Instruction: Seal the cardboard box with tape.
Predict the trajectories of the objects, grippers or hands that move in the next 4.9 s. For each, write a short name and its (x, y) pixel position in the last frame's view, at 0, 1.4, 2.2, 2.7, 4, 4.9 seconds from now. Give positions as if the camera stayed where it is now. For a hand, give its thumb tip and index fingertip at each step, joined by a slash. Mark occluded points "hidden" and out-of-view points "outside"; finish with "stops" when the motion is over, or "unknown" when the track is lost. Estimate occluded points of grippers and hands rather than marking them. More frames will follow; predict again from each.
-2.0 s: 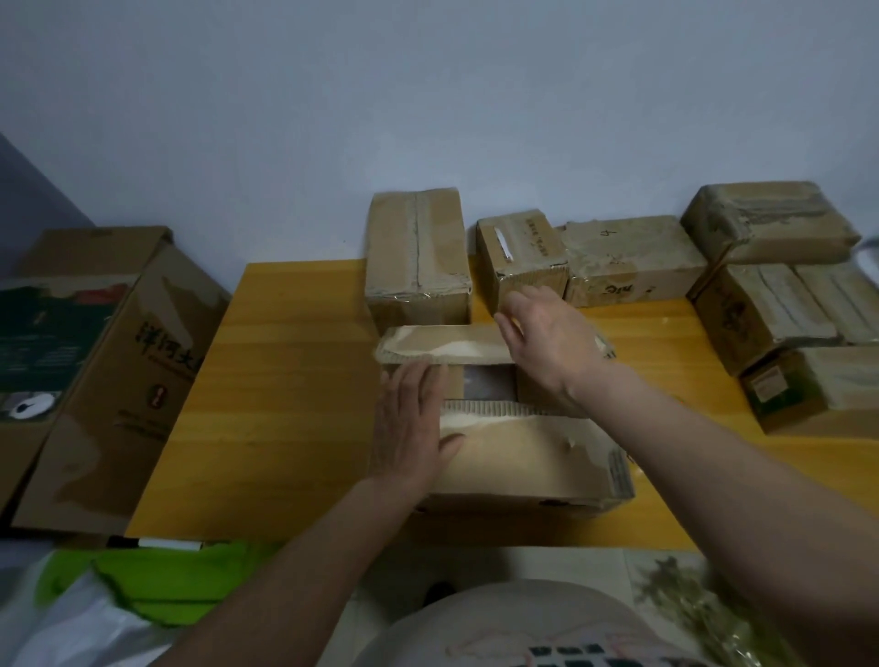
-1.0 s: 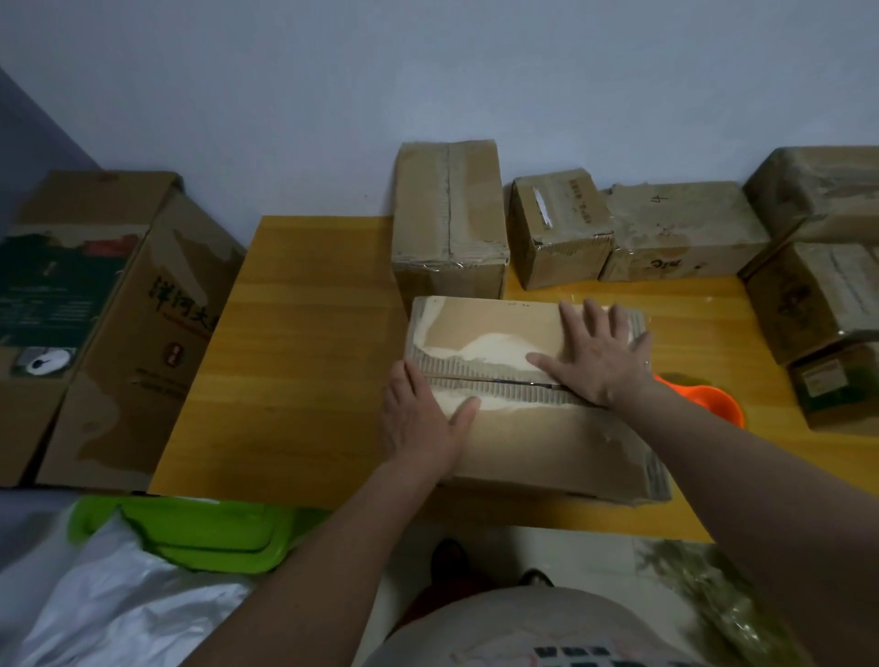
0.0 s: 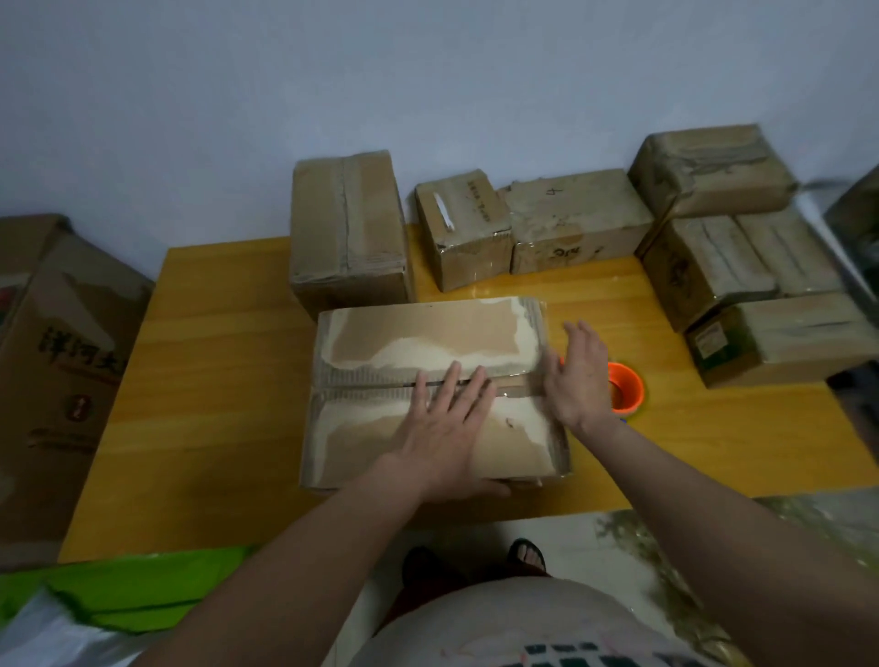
orange and blue tape dispenser: (618, 389) (570, 319) (466, 295) (452, 303) (427, 357) (411, 367)
left hand: (510, 487)/(493, 377) (483, 292)/(511, 297) (381, 304)/(394, 305) (382, 314)/(382, 310) (287, 367)/(295, 367) (328, 379)/(352, 418)
right hand: (553, 351)/(568, 324) (606, 267)/(610, 319) (477, 240)/(513, 289) (454, 250)/(490, 293) (384, 352)/(418, 355) (360, 368)/(392, 354)

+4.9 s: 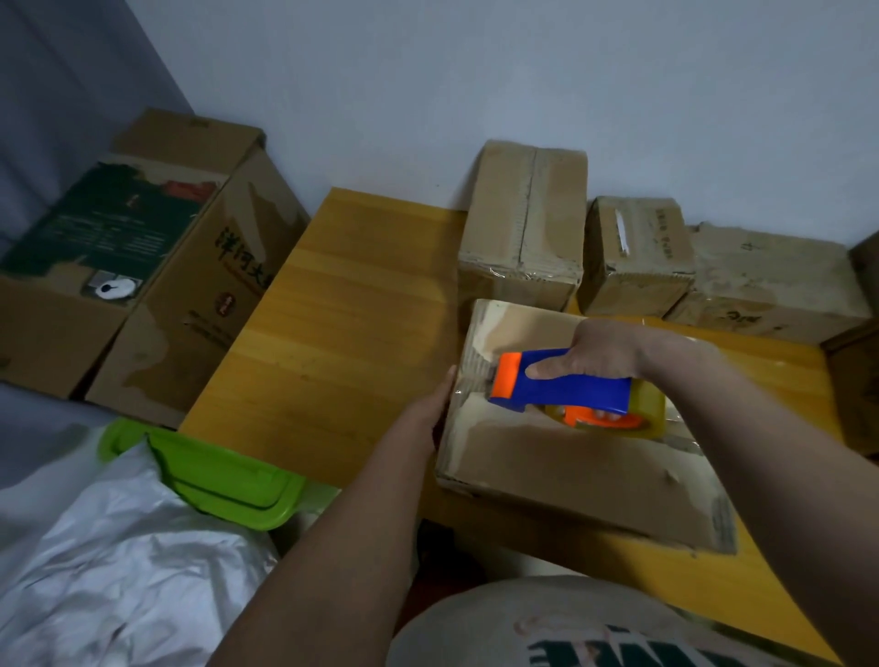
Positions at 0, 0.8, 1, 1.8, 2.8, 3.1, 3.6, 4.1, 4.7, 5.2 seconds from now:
cardboard box with torn pale patches: (580, 433) (590, 439) (591, 437) (598, 427) (611, 430) (605, 428) (604, 428) (614, 433) (610, 431) (610, 427)
orange and blue tape dispenser: (574, 389) (575, 395) (576, 395) (697, 410) (782, 434) (783, 433) (861, 449) outside outside outside
left hand: (465, 365)/(471, 411) (458, 385)/(457, 353) (457, 394)/(453, 362) (470, 352)/(460, 328) (547, 397)/(505, 341) (609, 437)/(589, 375) (617, 445)/(596, 380) (635, 443)/(599, 375) (729, 491)/(683, 406) (758, 503)/(726, 402)
right hand: (522, 371)/(549, 366) (527, 371)/(567, 374) (527, 373)/(568, 378) (633, 382)/(676, 402) (700, 403)/(743, 416) (695, 399)/(738, 412) (762, 409)/(806, 429) (786, 422)/(831, 448) (802, 431)/(829, 448) outside

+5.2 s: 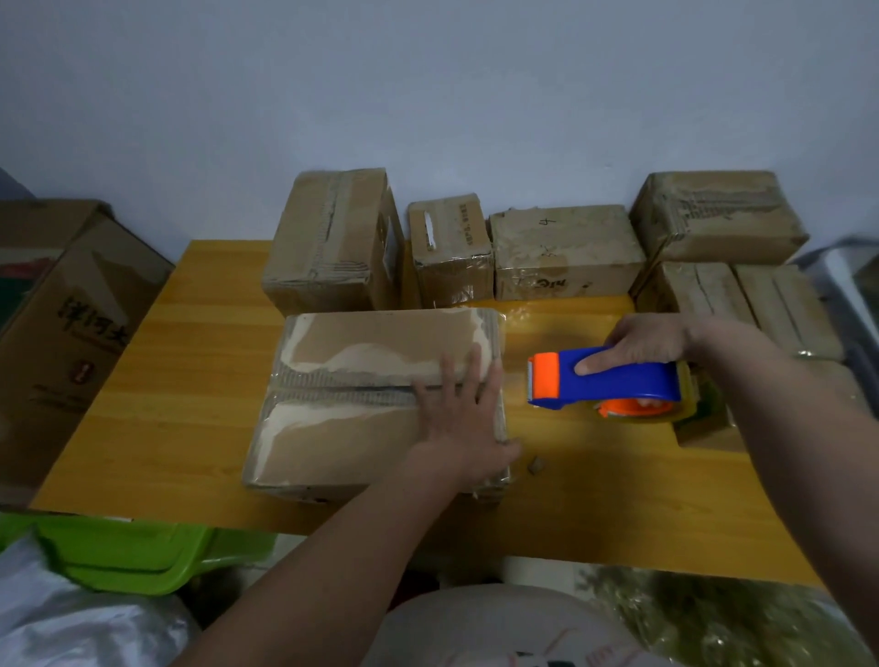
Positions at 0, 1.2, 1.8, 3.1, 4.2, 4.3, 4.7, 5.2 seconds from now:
orange and blue tape dispenser: (608, 382) (610, 397) (581, 412) (599, 417) stops
left hand: (526, 438)/(492, 356) (519, 405)/(488, 352) (496, 432)/(495, 380) (393, 436)/(391, 376) (273, 386)/(281, 369) (273, 381)/(291, 374) (278, 394)/(272, 345) (354, 418)/(349, 367)
right hand: (575, 367)/(606, 383) (586, 381)/(627, 401) (595, 397)/(605, 403) (447, 408)/(479, 365) (273, 425)/(272, 385) (269, 424)/(278, 384) (377, 403)/(419, 360) (422, 375)/(468, 339)

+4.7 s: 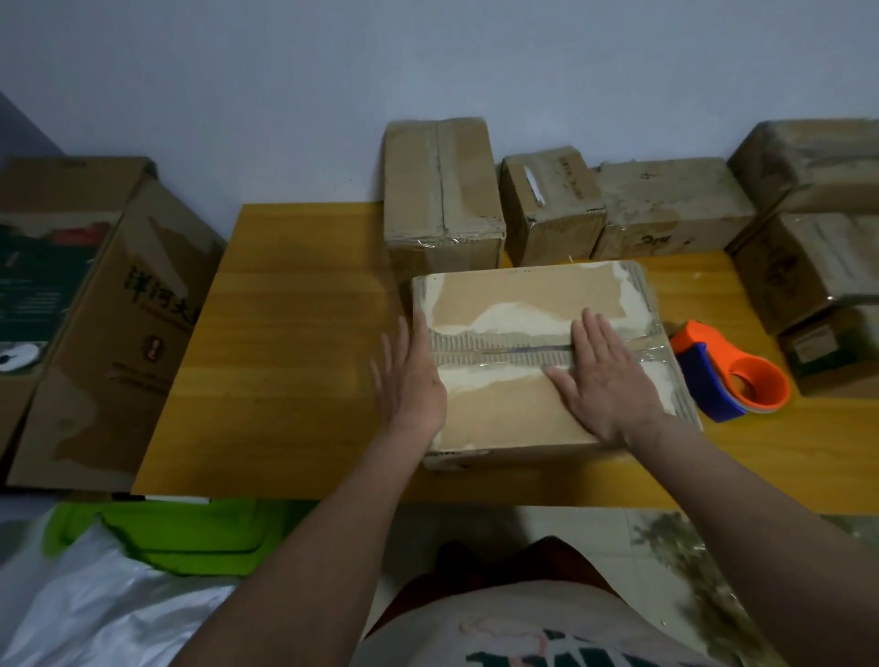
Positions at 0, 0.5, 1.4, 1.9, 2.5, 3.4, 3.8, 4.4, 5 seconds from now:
cardboard box with torn pale patches: (547, 360) (539, 354) (553, 342) (564, 343) (525, 357) (535, 358) (535, 358) (535, 358) (519, 371)
orange and blue tape dispenser: (725, 373) (725, 373) (725, 373) (726, 365) (679, 322) (689, 293) (690, 286) (686, 317) (676, 319)
left hand: (427, 358)/(417, 306) (522, 378)/(506, 326) (641, 331)/(616, 285) (684, 333)/(665, 286) (648, 333)/(626, 290) (675, 206)/(664, 239) (622, 227)/(622, 235) (598, 231)/(591, 249) (579, 243)/(539, 263)
right hand: (549, 361)/(579, 316) (588, 331)/(627, 293) (640, 297)/(641, 268) (700, 365)/(739, 355) (709, 354)/(702, 351) (729, 324)/(697, 313) (714, 283)/(681, 293) (693, 281)/(686, 314) (669, 276)/(675, 313)

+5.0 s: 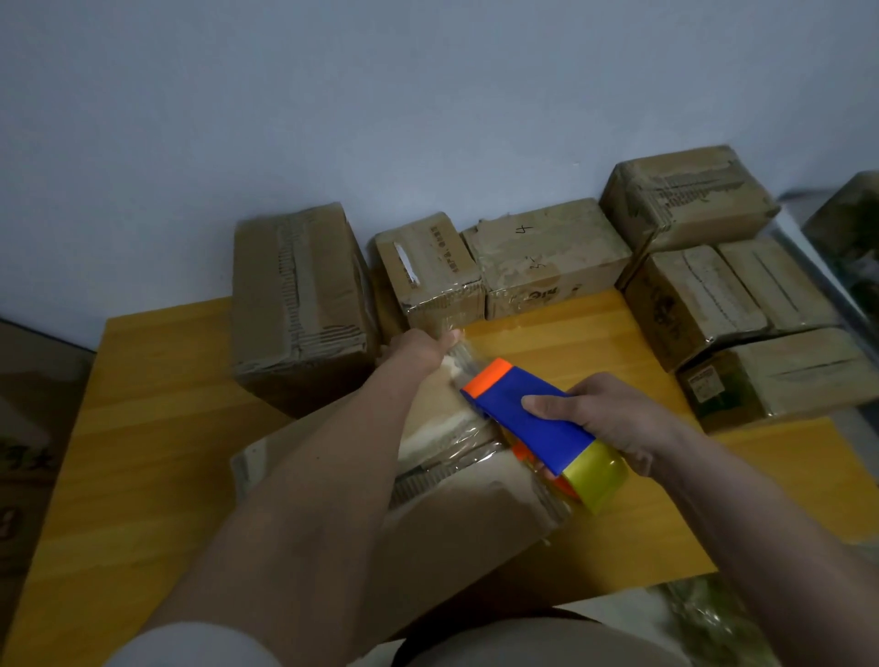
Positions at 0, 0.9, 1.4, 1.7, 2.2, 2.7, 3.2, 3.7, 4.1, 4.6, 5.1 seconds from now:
cardboard box with torn pale patches: (409, 488) (403, 493) (400, 490) (400, 496) (395, 512) (388, 516) (401, 518) (402, 524) (396, 527) (396, 514) (390, 512)
orange and blue tape dispenser: (543, 429) (556, 438) (620, 526) (625, 529) (662, 585) (638, 570) (701, 642) (679, 616) (681, 592) (650, 463) (648, 466)
left hand: (455, 329)/(424, 349) (458, 382)/(466, 341) (463, 388)/(464, 345) (504, 451)/(512, 405) (498, 452)/(499, 405) (514, 517)/(512, 437) (532, 507)/(509, 430) (554, 486)/(502, 420) (554, 487)/(491, 419) (565, 515)/(489, 417) (548, 503)/(477, 417)
right hand: (515, 403)/(535, 431) (526, 404)/(546, 437) (582, 492)/(610, 530) (588, 492)/(610, 524) (636, 560)/(656, 590) (607, 546)/(613, 565) (679, 610)/(691, 648) (649, 586)/(665, 608) (637, 544)/(677, 570) (644, 489)/(665, 477) (567, 501)/(551, 476)

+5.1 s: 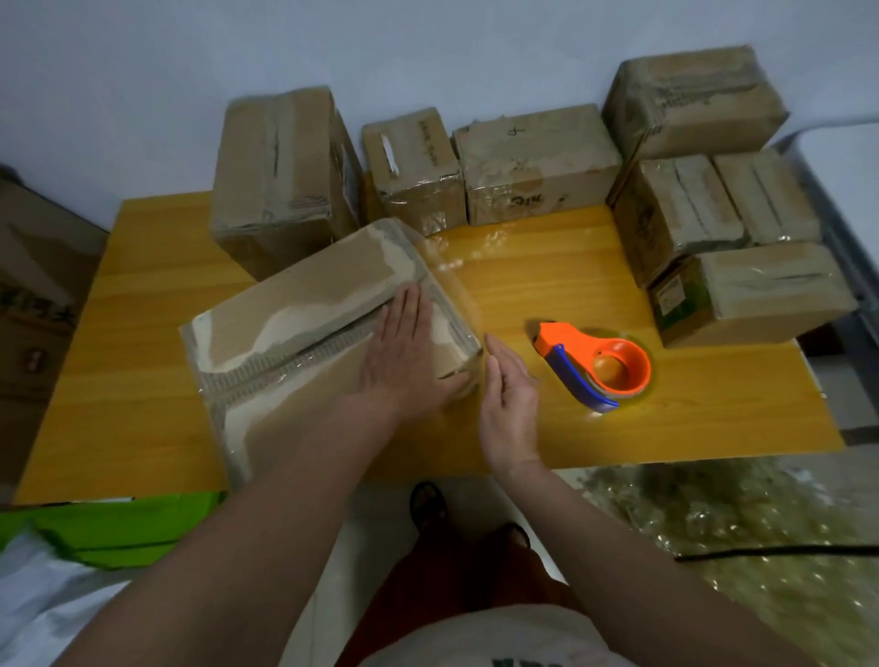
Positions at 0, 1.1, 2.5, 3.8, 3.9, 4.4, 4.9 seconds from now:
cardboard box with torn pale patches: (327, 349) (321, 346) (326, 355) (324, 358) (322, 357) (348, 347) (347, 331)
tall taped cardboard box with white label: (287, 180) (287, 180) (287, 180) (287, 180) (287, 180) (219, 195) (193, 194)
left hand: (477, 366)/(422, 285) (407, 309)/(392, 274) (391, 307)/(377, 261) (329, 277)/(286, 251) (308, 279)/(266, 266) (279, 322)/(242, 338) (299, 408)/(335, 330)
right hand: (489, 359)/(482, 341) (434, 284)/(441, 271) (380, 235)/(376, 217) (452, 321)/(482, 336) (436, 325)/(475, 343) (374, 232)/(401, 232) (438, 320)/(462, 294)

